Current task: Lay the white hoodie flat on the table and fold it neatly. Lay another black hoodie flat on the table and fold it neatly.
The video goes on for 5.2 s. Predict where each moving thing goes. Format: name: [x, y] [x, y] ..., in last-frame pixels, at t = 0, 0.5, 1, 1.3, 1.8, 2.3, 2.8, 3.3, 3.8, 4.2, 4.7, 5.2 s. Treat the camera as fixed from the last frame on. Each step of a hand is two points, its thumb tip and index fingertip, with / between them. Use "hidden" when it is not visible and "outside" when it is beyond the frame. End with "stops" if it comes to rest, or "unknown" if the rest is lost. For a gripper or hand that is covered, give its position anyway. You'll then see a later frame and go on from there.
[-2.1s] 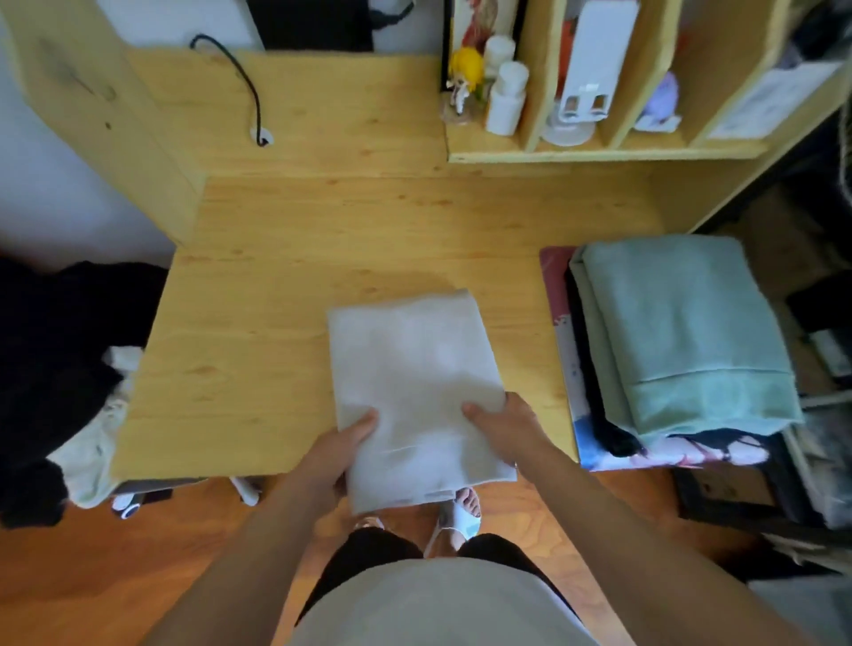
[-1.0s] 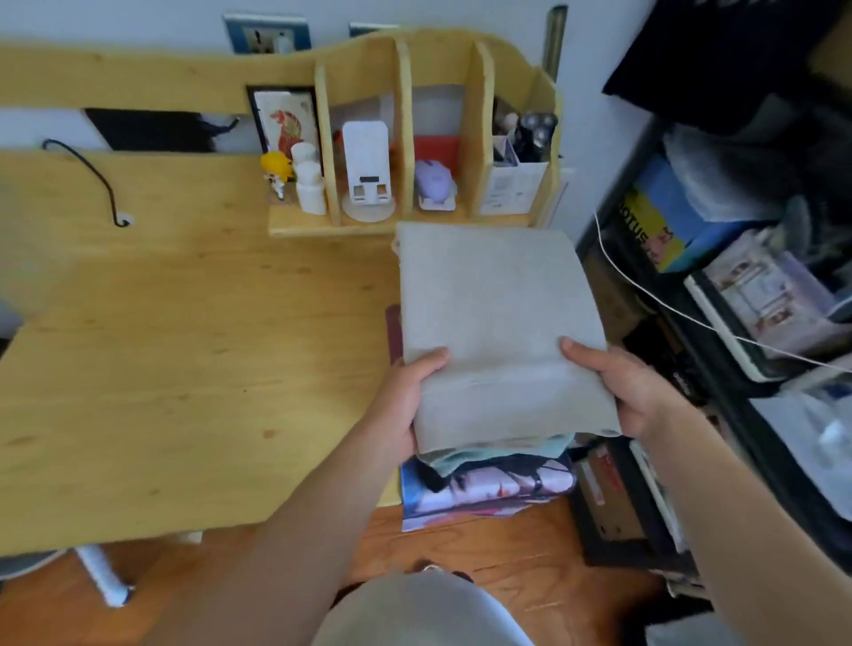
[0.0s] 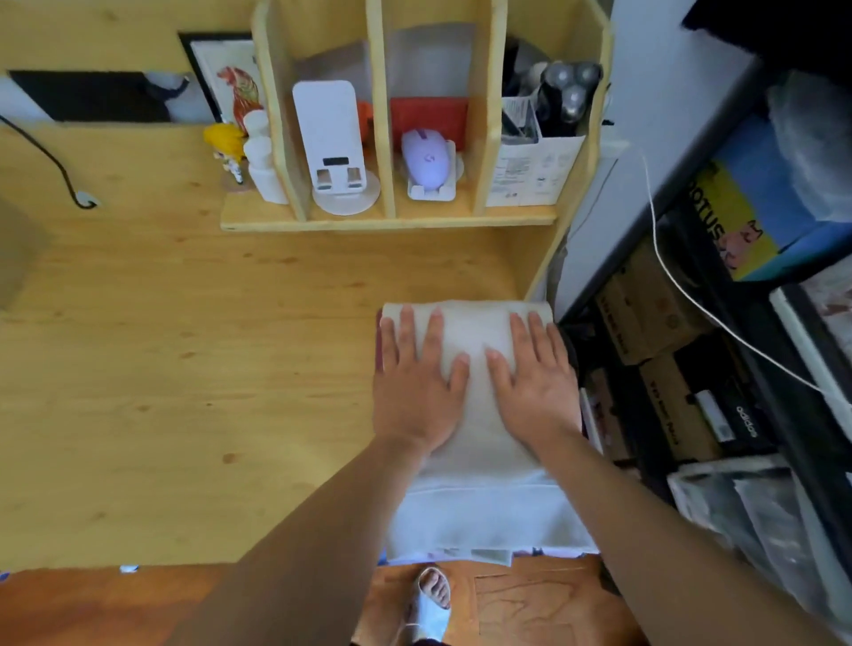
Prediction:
left hand: [460, 356]/[432, 315] [371, 416]/[363, 375] outside outside outside outside outside outside unknown
right hand: [495, 352]/[518, 317] [477, 353]/[496, 318] outside outside outside outside outside outside outside outside unknown

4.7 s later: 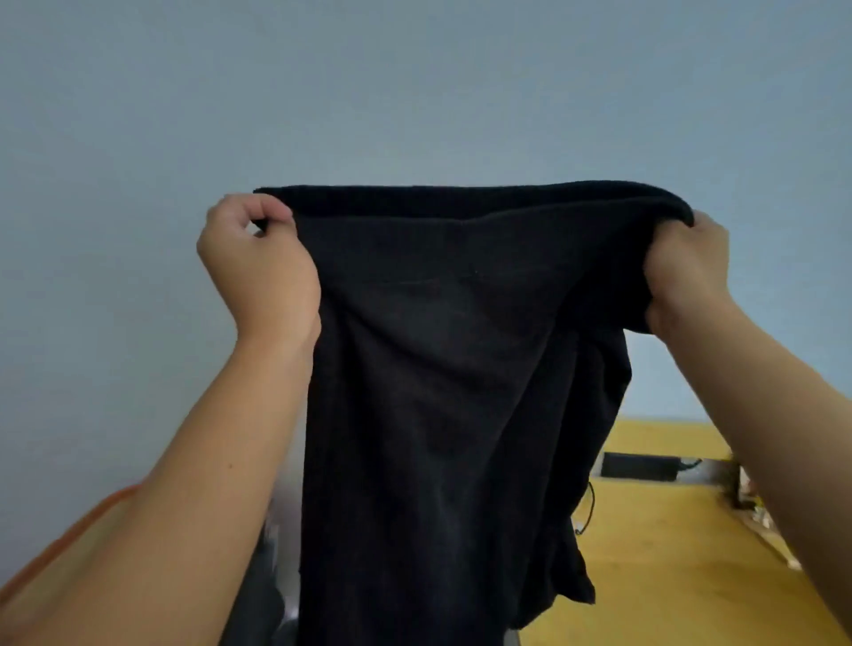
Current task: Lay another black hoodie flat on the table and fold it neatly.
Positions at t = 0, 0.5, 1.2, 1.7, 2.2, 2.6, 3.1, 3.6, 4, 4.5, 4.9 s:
black hoodie with white logo: [453, 413] [711, 393] outside outside outside outside outside outside outside outside outside
left hand: [279, 247]/[290, 212] [537, 129]/[578, 83] [675, 269]/[678, 233] outside outside outside outside outside outside outside outside
right hand: [659, 239]/[635, 218] outside outside outside outside outside outside outside outside outside outside

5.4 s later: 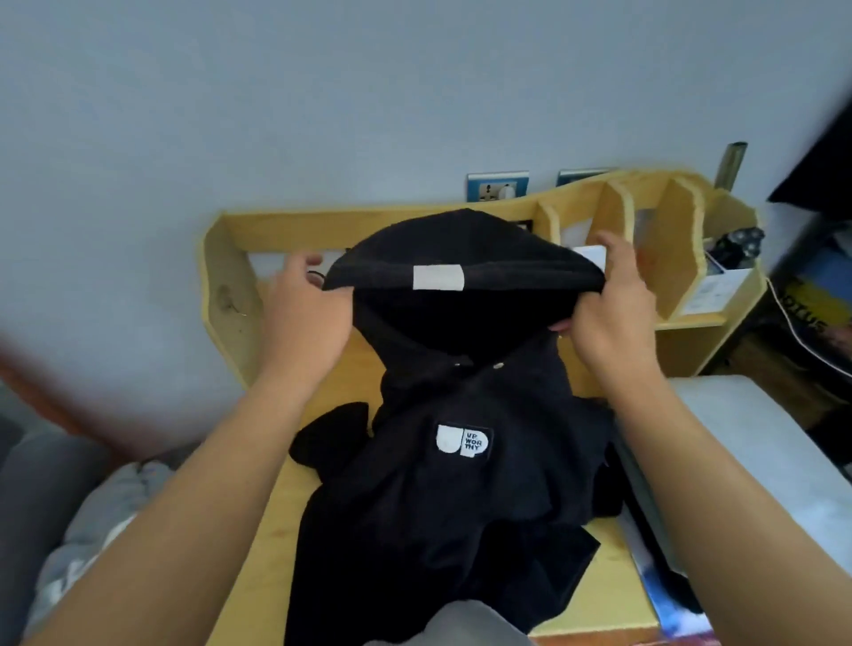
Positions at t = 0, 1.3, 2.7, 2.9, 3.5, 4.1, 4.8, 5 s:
black hoodie with white logo: [453, 486] [436, 531] [407, 484] [417, 494] [398, 531] [404, 502] [384, 507] [383, 507]
left hand: [350, 277]/[335, 256] [383, 477]/[379, 450] [258, 317]/[244, 351] [263, 294]/[264, 316] [177, 409]/[201, 387] [365, 491]/[355, 455] [312, 559]/[323, 504] [301, 634]/[273, 599]
right hand: [596, 301]/[582, 242] [507, 433]/[517, 431] [557, 276]/[583, 309] [554, 277]/[552, 309] [625, 310]/[609, 328] [455, 448]/[455, 426] [585, 490]/[606, 473] [531, 538]/[536, 536]

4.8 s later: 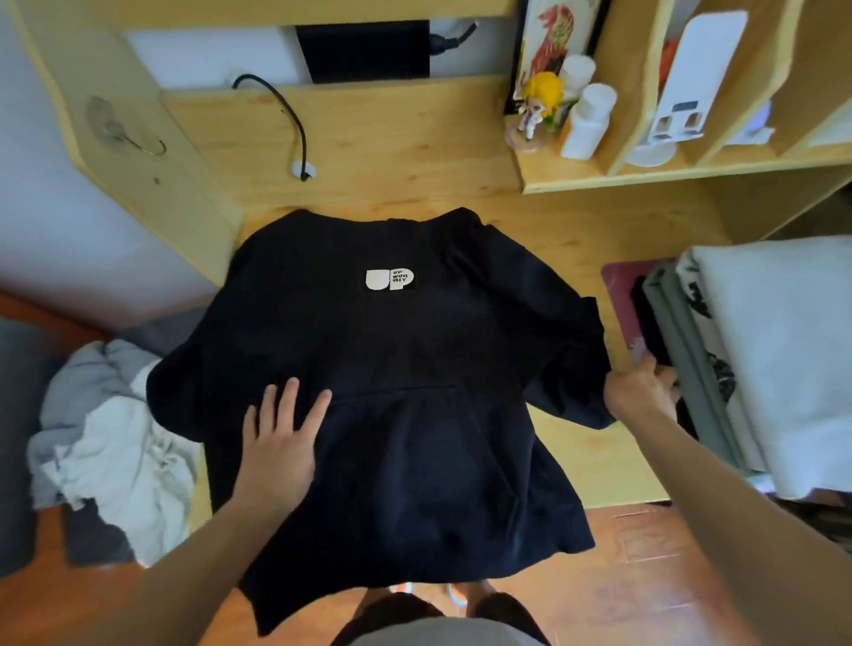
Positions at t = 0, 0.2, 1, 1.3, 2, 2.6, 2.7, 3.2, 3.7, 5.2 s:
black hoodie with white logo: [386, 393] [385, 395] [396, 401] [396, 408] [386, 394] [426, 387] [409, 385] [389, 384] [412, 355] [456, 347]
left hand: [311, 453]/[315, 397] [309, 524]/[273, 492] [249, 602]/[245, 571] [253, 577]/[258, 552] [390, 464]/[382, 419] [417, 467]/[399, 438] [427, 440]/[418, 448] [461, 358]/[455, 318] [466, 355]/[452, 315] [481, 315]/[465, 306]
right hand: [623, 378]/[648, 358] [558, 434]/[564, 431] [579, 528]/[604, 512] [580, 494]/[599, 488] [627, 379]/[635, 383] [712, 229]/[698, 202] [657, 319]/[647, 273] [613, 308]/[626, 294] [820, 197]/[798, 186] [786, 270]/[813, 253]

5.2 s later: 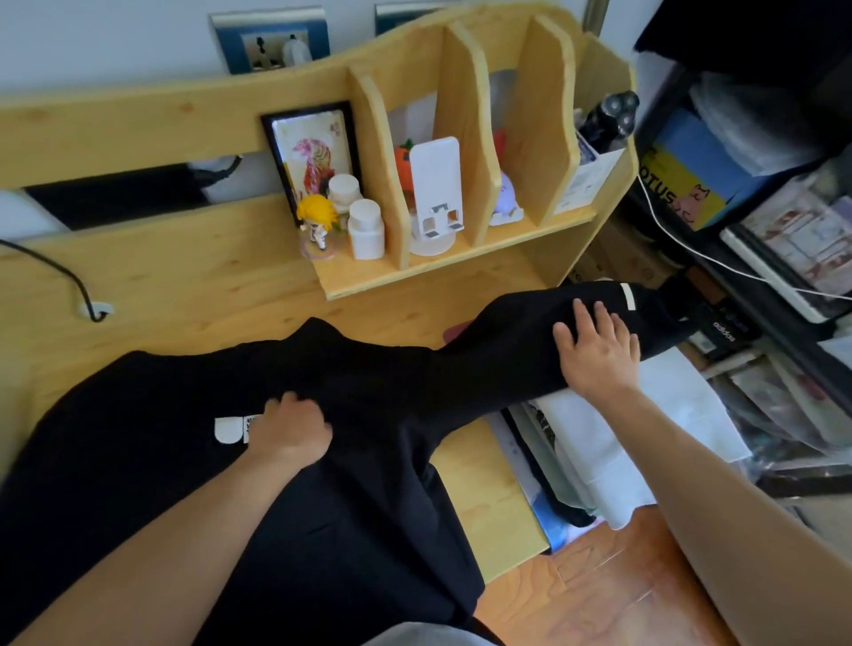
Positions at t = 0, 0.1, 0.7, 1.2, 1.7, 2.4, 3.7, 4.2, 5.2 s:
black hoodie with white logo: [253, 506] [253, 506] [253, 506] [253, 506] [225, 557] [107, 633] [278, 499] [278, 499] [281, 566]
left hand: [323, 422]/[310, 413] [345, 376]/[341, 366] [348, 330]/[329, 307] [205, 627]/[174, 591] outside outside [151, 492]/[137, 454] [123, 446]/[112, 430] [125, 523]/[126, 503]
right hand: [561, 324]/[580, 302] [556, 318]/[580, 298] [542, 326]/[569, 297] [397, 410]/[397, 383] [171, 544]/[162, 487] [225, 587]/[219, 512] [305, 366]/[312, 319] [295, 366]/[314, 305] [345, 416]/[362, 414]

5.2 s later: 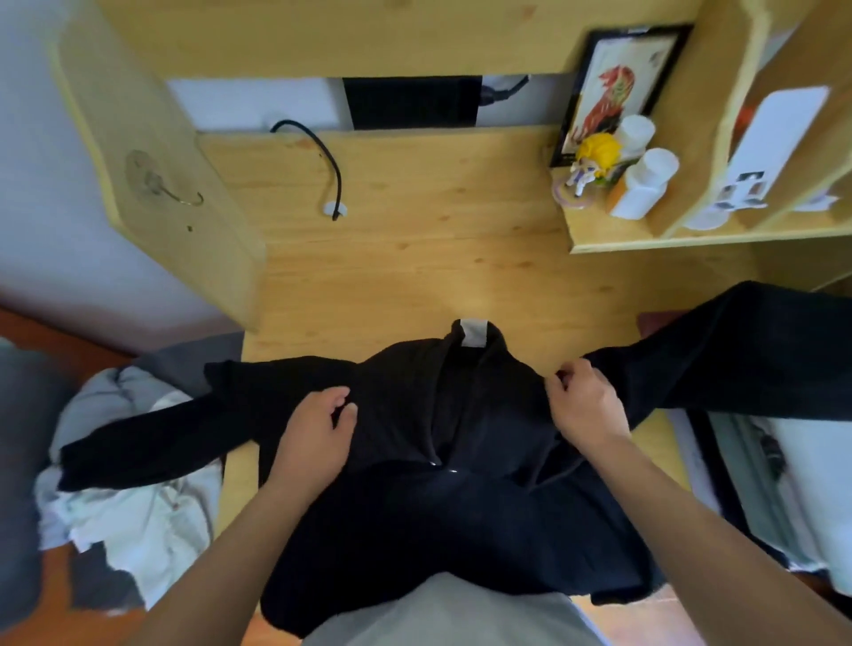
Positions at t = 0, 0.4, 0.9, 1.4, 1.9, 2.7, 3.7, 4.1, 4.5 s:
black hoodie with white logo: [453, 486] [457, 484] [435, 423] [439, 460] [447, 459] [442, 463] [457, 441] [459, 427] [456, 438]
left hand: [351, 403]/[346, 386] [396, 370]/[374, 376] [304, 163]/[272, 121] [338, 451]/[361, 459] [389, 452]/[393, 412] [313, 350]/[295, 317] [373, 390]/[361, 353] [361, 286]/[363, 277] [373, 297]/[370, 289]
right hand: [552, 374]/[561, 376] [528, 345]/[535, 353] [586, 78]/[584, 5] [555, 457]/[531, 470] [584, 328]/[576, 333] [512, 301]/[530, 281] [530, 388]/[537, 350] [531, 299]/[547, 315] [526, 346]/[519, 337]

